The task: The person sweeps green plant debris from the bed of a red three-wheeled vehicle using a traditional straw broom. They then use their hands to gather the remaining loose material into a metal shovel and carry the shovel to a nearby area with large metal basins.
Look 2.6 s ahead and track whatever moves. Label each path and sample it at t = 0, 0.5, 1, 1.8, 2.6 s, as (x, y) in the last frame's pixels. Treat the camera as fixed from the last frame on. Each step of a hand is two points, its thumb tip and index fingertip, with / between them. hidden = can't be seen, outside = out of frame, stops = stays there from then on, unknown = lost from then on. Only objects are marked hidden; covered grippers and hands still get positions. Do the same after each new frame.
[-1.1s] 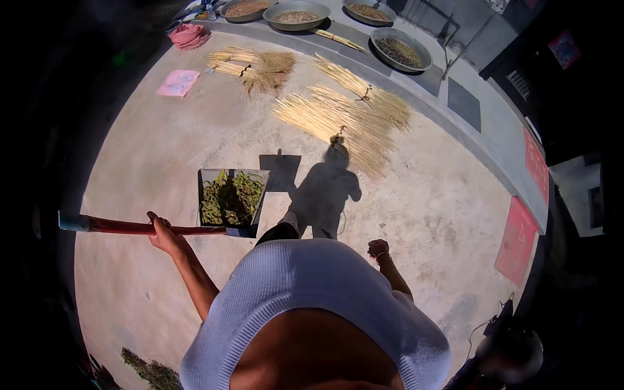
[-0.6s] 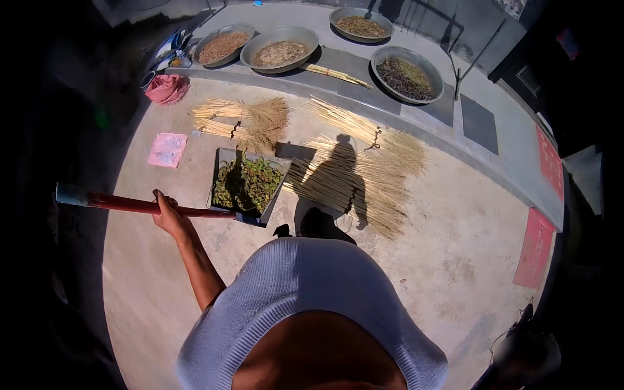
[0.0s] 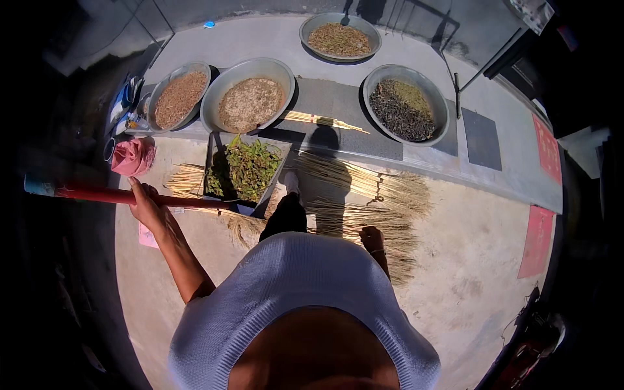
metal dustpan shovel with long red handle: (230, 193) (260, 34) (310, 4) outside (337, 0)
pile of green plant debris: (243, 170) (274, 29) (317, 12) (353, 7) (353, 7)
left hand: (132, 177)/(139, 191) outside/(224, 8) outside outside outside
right hand: (358, 232)/(362, 230) (374, 208)/(372, 213) (381, 113)/(380, 117) (355, 89)/(354, 95) (354, 61)/(357, 64)

